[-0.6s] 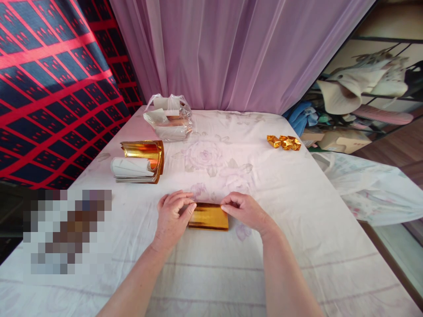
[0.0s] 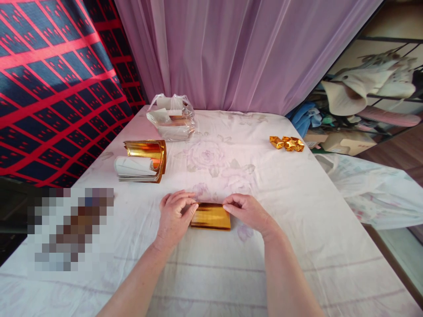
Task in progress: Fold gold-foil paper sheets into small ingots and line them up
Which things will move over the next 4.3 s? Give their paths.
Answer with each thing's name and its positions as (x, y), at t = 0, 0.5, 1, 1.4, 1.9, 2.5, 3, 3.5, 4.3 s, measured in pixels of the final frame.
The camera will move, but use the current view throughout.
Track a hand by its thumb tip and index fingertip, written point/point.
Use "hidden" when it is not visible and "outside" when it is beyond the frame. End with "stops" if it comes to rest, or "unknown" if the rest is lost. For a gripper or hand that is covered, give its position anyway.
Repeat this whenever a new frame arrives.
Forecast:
right hand: (225, 206)/(223, 211) (225, 206)/(223, 210) (225, 206)/(223, 210) (225, 206)/(223, 210) (225, 204)/(224, 209) (224, 202)/(223, 208) (222, 201)/(223, 208) (222, 201)/(222, 207) (222, 201)/(216, 204)

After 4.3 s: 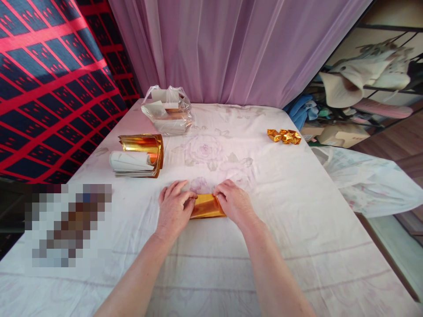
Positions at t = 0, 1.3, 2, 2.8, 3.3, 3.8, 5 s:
left hand: (190, 198)/(196, 198) (194, 206)/(196, 199) (195, 206)/(196, 199) (195, 204)/(196, 198) stops
right hand: (220, 195)/(215, 197) (216, 214)/(212, 203) (220, 219)/(211, 205) (226, 217)/(222, 218) (219, 210)/(222, 214) (210, 212)/(221, 214) (231, 212)/(223, 212)

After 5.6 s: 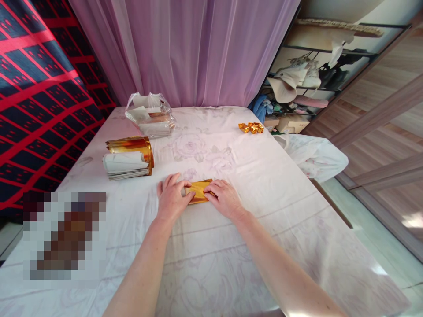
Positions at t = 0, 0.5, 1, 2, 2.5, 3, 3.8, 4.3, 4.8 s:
left hand: (191, 192)/(190, 187) (201, 197)/(191, 187) (199, 200)/(190, 187) (187, 206)/(190, 188) (186, 206)/(190, 189) (184, 206)/(190, 189) (199, 197)/(190, 187) (197, 201)/(190, 187) (186, 205)/(189, 188)
right hand: (206, 192)/(205, 193) (206, 194)/(203, 193) (207, 193)/(204, 193) (204, 196)/(205, 195) (204, 200)/(209, 195) (219, 196)/(218, 196) (218, 195)/(211, 195) stops

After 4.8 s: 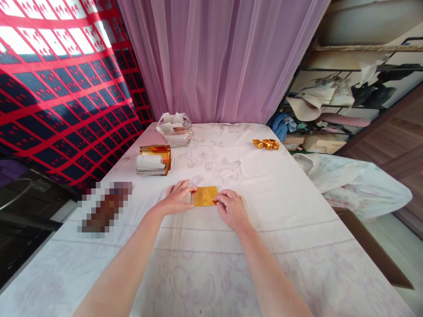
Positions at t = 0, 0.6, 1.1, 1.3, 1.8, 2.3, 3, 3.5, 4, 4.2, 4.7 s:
left hand: (190, 206)/(196, 191) (194, 202)/(195, 192) (194, 200)/(194, 191) (194, 200)/(194, 191) (193, 200)/(194, 191) (191, 204)/(193, 198) (201, 204)/(200, 204) (201, 204)/(201, 203) (198, 199)/(198, 202) (195, 197)/(195, 200) (196, 195)/(200, 192)
right hand: (220, 203)/(213, 202) (220, 203)/(214, 201) (202, 202)/(201, 202) (200, 203)/(201, 203) (205, 202)/(203, 202) (214, 207)/(211, 203) (213, 207)/(210, 201) (214, 205)/(210, 202) (216, 200)/(213, 203) (217, 198)/(217, 202) (216, 195)/(219, 201)

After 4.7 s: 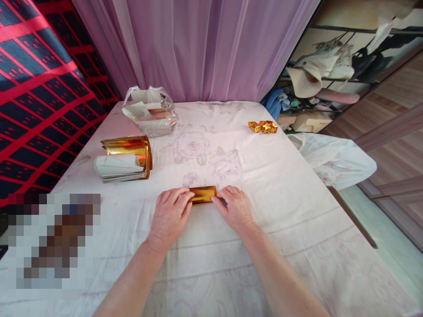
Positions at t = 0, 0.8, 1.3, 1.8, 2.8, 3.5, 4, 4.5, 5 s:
left hand: (190, 202)/(195, 196) (210, 225)/(208, 207) (211, 226)/(209, 207) (212, 226)/(210, 207) (212, 226)/(210, 208) (211, 225)/(210, 207) (214, 225)/(210, 208) (213, 225)/(210, 206) (209, 231)/(204, 208)

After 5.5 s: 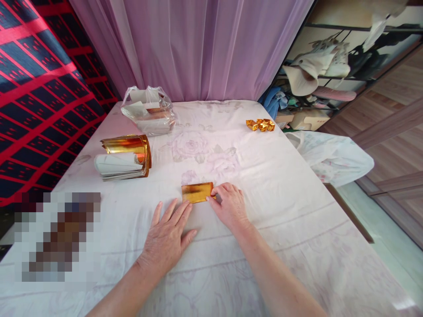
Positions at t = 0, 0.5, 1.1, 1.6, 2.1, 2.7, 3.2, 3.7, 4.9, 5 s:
left hand: (195, 228)/(193, 206) (196, 224)/(192, 205) (192, 225)/(189, 206) (201, 229)/(198, 207) (195, 229)/(191, 209) (192, 222)/(191, 206) (193, 221)/(192, 206) (188, 217)/(190, 207) (178, 210)/(179, 191) (178, 211)/(181, 192)
right hand: (209, 197)/(212, 196) (205, 199)/(203, 201) (206, 197)/(207, 198) (210, 196)/(209, 197) (210, 197)/(209, 198) (203, 198)/(203, 199) (204, 200)/(205, 202) (216, 198)/(216, 196) (225, 197)/(216, 190) (226, 197)/(217, 189)

